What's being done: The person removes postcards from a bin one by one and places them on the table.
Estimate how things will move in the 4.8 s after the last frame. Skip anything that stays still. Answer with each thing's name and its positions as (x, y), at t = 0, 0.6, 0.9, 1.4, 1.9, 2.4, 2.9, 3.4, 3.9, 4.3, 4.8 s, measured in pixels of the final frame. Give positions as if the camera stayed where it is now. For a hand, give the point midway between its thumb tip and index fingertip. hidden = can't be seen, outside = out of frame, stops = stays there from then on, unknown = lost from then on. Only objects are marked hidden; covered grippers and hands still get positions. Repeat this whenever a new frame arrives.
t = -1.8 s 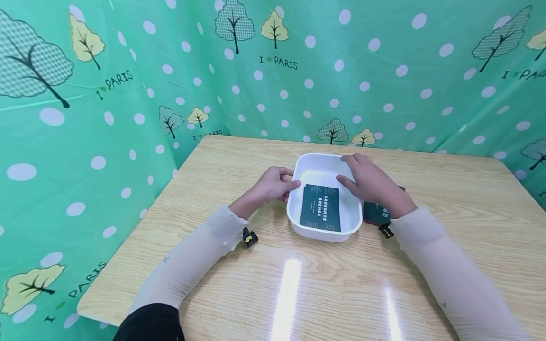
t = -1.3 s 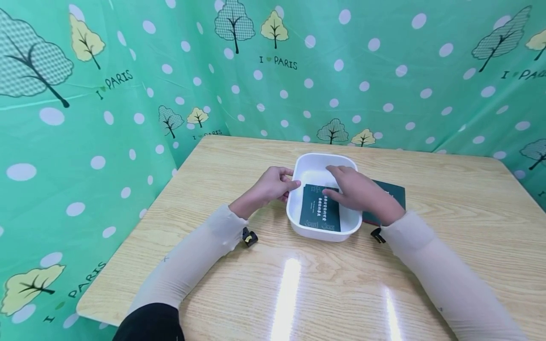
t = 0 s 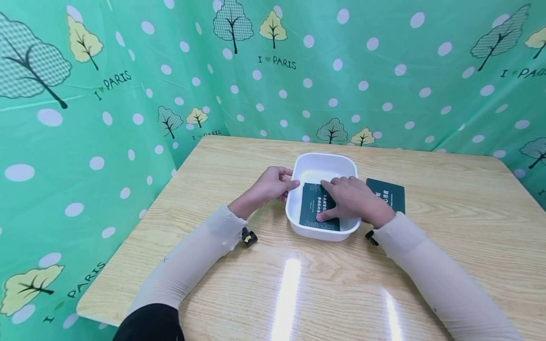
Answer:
dark green postcard with vertical text: (319, 207) (319, 205) (319, 203) (318, 201) (320, 201) (324, 187) (345, 162) (378, 145) (395, 155) (396, 169) (390, 190)
right hand: (317, 200) (316, 198) (316, 197) (316, 187) (319, 177) (332, 161) (364, 136) (404, 118) (419, 123) (410, 138) (393, 162)

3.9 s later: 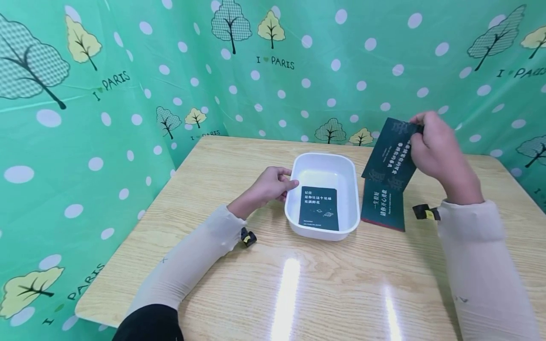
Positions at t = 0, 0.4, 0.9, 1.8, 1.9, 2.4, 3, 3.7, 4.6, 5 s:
dark green postcard with vertical text: (392, 154) (394, 168) (388, 189) (383, 199) stops
right hand: (417, 123) (407, 138) (391, 162) (387, 181) (387, 181) (386, 183) (385, 184) (381, 182) (356, 158) (337, 168)

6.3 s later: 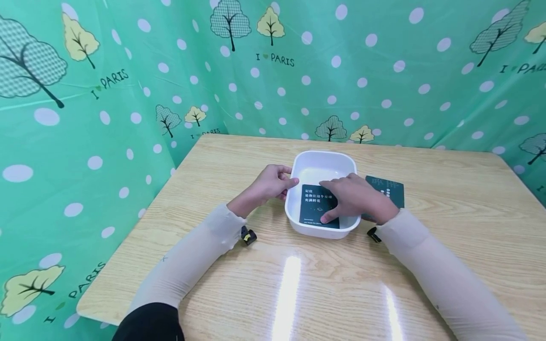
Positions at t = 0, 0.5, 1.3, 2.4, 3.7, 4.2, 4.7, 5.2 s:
dark green postcard with planet drawings: (319, 207) (319, 205) (321, 201) (344, 163) (395, 147) (393, 167) (388, 187) (386, 195)
right hand: (317, 202) (318, 201) (321, 180) (358, 139) (417, 117) (405, 136) (391, 160) (385, 175)

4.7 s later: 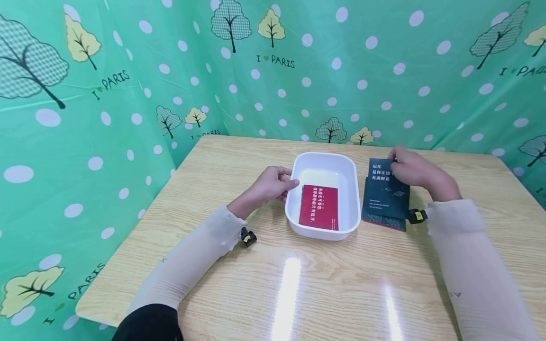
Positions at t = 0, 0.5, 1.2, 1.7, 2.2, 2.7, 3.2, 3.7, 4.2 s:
dark green postcard with planet drawings: (388, 189) (386, 196) (383, 200) stops
right hand: (391, 162) (385, 176) (382, 184) (381, 186) (380, 182) (364, 161) (342, 165) (324, 180) (319, 193)

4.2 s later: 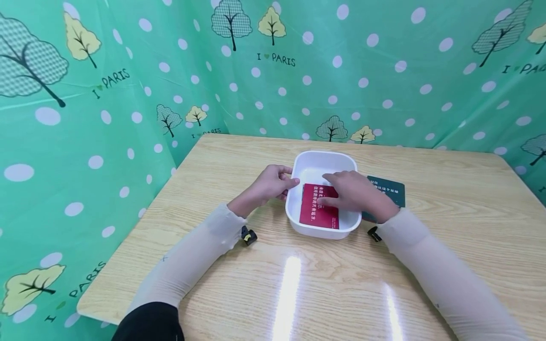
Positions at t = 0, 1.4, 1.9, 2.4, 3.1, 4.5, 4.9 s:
red postcard with small white text: (320, 207) (320, 205) (321, 203) (321, 201) (326, 198) (380, 139) (388, 144)
right hand: (319, 192) (320, 198) (319, 196) (320, 192) (327, 173) (403, 117) (410, 121)

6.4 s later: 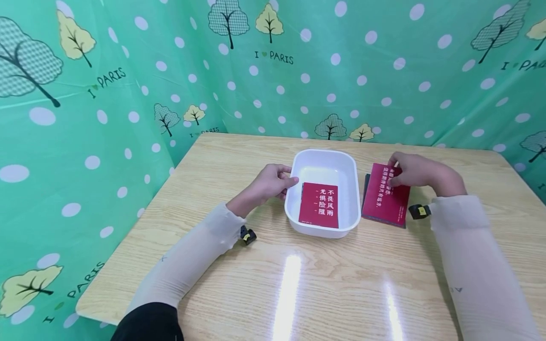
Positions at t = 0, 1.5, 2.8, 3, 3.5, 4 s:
right hand: (387, 177) (381, 187) (359, 160) (349, 162) (329, 174) (323, 187)

